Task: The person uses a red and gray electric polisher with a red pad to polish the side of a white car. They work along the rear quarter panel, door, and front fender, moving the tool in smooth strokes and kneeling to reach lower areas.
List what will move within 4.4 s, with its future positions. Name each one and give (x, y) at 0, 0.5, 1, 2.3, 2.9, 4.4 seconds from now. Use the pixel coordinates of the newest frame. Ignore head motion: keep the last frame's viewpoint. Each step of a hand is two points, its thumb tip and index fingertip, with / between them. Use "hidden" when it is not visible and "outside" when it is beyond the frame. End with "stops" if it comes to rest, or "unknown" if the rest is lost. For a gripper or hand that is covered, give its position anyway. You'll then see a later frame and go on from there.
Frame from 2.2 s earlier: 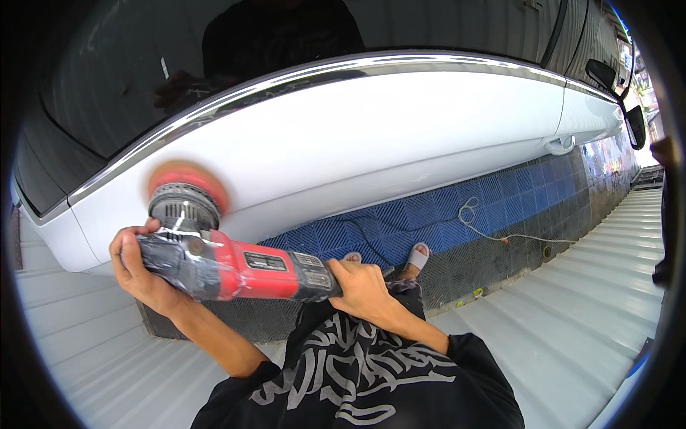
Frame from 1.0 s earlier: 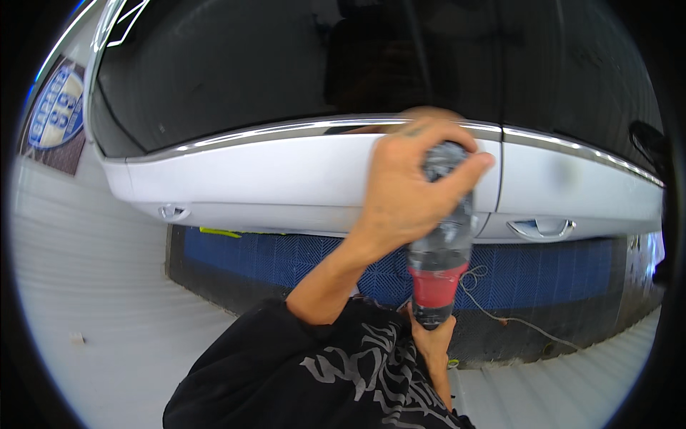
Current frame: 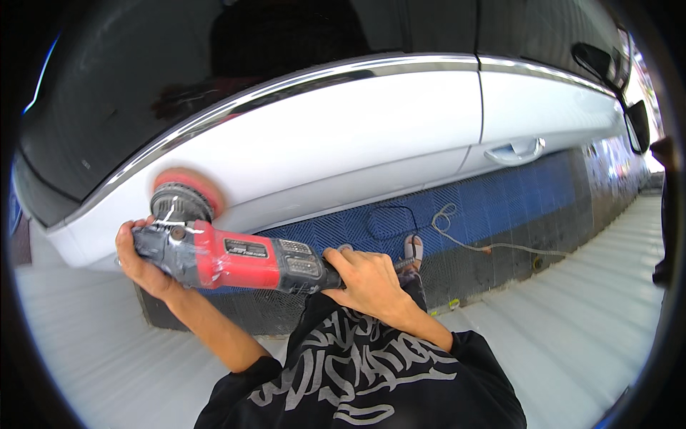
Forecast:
red and gray electric polisher: (214, 253) (348, 227) (408, 203) (529, 177) (314, 237) (458, 183)
left hand: (122, 230)/(131, 219) (224, 162)/(232, 159) (346, 95)/(343, 99) (581, 114)/(570, 107) (233, 173)/(234, 164) (500, 158)/(495, 143)
right hand: (329, 290)/(332, 258) (421, 279)/(428, 238) (452, 269)/(455, 236) (476, 249)/(482, 241) (376, 283)/(379, 254) (459, 253)/(464, 236)

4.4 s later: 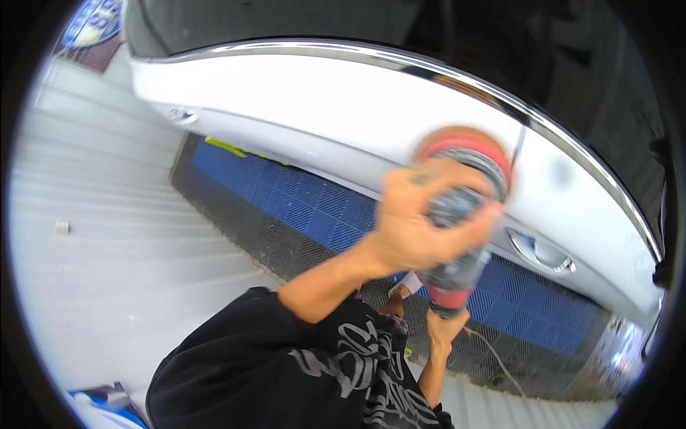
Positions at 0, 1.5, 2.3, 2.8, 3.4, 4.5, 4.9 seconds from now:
red and gray electric polisher: (459, 231) (276, 186) (415, 187) (221, 163) (374, 224) (429, 216) (406, 202)
left hand: (482, 213)/(485, 195) (233, 168)/(238, 162) (378, 219)/(369, 204) (183, 153)/(192, 149) (337, 216)/(338, 212) (419, 245)/(420, 237) (391, 233)/(390, 220)
right hand: (426, 300)/(443, 290) (335, 229)/(340, 220) (387, 252)/(400, 246) (276, 189)/(275, 181) (408, 248)/(417, 243) (409, 243)/(427, 241) (392, 235)/(410, 231)

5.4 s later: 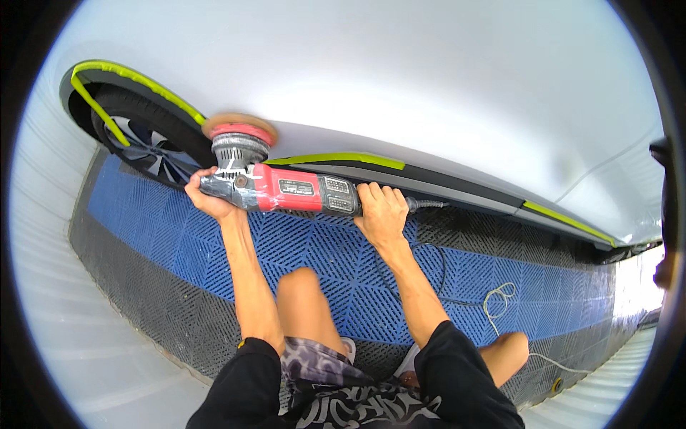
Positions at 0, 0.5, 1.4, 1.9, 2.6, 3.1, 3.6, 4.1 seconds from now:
red and gray electric polisher: (268, 182) (423, 216) (521, 220) (489, 220) (404, 209) (338, 197) (387, 204) (435, 215)
left hand: (191, 178)/(206, 172) (362, 206)/(374, 207) (540, 242)/(540, 240) (496, 234)/(497, 230) (372, 203)/(376, 198) (274, 188)/(291, 182) (348, 200)/(360, 202) (449, 224)/(448, 221)
right hand: (362, 209)/(362, 195) (479, 235)/(484, 224) (506, 240)/(510, 236) (478, 236)/(485, 230) (434, 229)/(442, 221) (393, 220)/(403, 210) (422, 221)/(431, 217) (441, 229)/(450, 224)

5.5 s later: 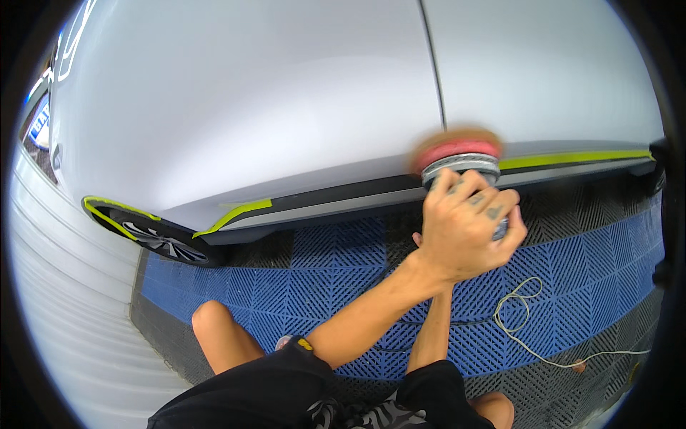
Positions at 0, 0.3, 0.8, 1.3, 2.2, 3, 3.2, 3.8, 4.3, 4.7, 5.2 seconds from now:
red and gray electric polisher: (463, 177) (378, 196) (280, 223) (229, 238) (226, 232) (199, 232) (187, 235) (216, 159) (146, 185) (104, 172) (150, 143)
left hand: (506, 212)/(510, 207) (351, 232)/(348, 224) (213, 237)/(218, 229) (175, 238)/(181, 236) (169, 229)/(177, 226) (152, 220)/(157, 219) (138, 216)/(143, 216) (156, 130)/(132, 111) (108, 169)/(101, 168) (73, 155)/(71, 159) (98, 106)/(86, 102)
right hand: (428, 239)/(432, 227) (389, 233)/(393, 223) (339, 244)/(343, 229) (296, 254)/(295, 244) (285, 259)/(286, 248) (266, 259)/(262, 242) (253, 268)/(253, 245) (260, 224)/(278, 208) (211, 219)/(211, 197) (175, 202)/(164, 173) (251, 206)/(250, 184)

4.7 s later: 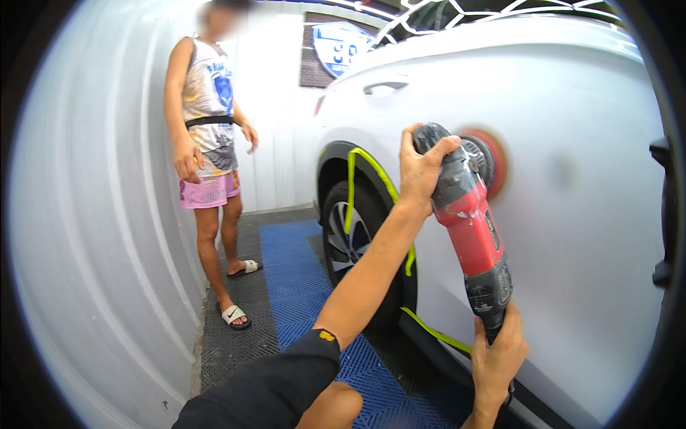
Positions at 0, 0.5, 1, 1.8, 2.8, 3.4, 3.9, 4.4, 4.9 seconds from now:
red and gray electric polisher: (467, 209) (567, 301) hidden (640, 291) (563, 247) (575, 251) hidden hidden hidden
left hand: (460, 139)/(433, 126) (618, 239)/(597, 186) unknown
right hand: (482, 326)/(509, 299) (516, 393)/(536, 384) (559, 414)/(570, 412) (542, 383)/(562, 377) (491, 370)/(524, 356) (509, 372)/(536, 362) (572, 407)/(597, 393) (591, 414)/(597, 412) (564, 413)/(580, 402)

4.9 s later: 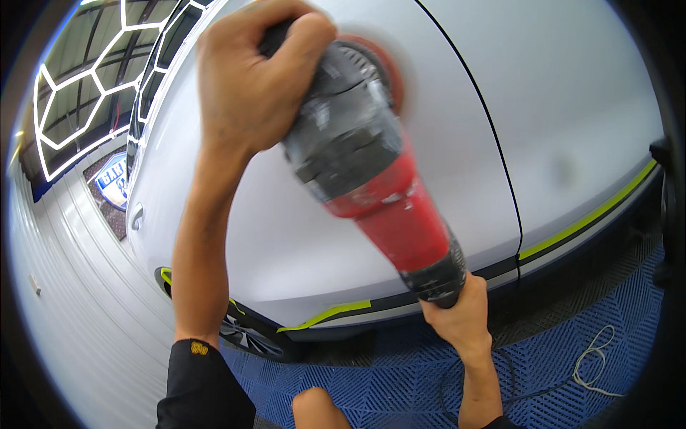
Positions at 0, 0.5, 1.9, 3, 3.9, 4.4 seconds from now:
red and gray electric polisher: (367, 172) (357, 171) (384, 260) (324, 285) (523, 260) (492, 302)
left hand: (320, 15)/(325, 33) (319, 8)/(323, 30) (353, 196)/(357, 190) (252, 249)/(263, 243) (545, 171)/(531, 165) (493, 247)/(470, 220)
right hand: (422, 294)/(431, 271) (418, 301)/(427, 272) (419, 322)/(426, 303) (404, 333)/(411, 316) (492, 329)/(502, 324) (469, 351)/(485, 343)

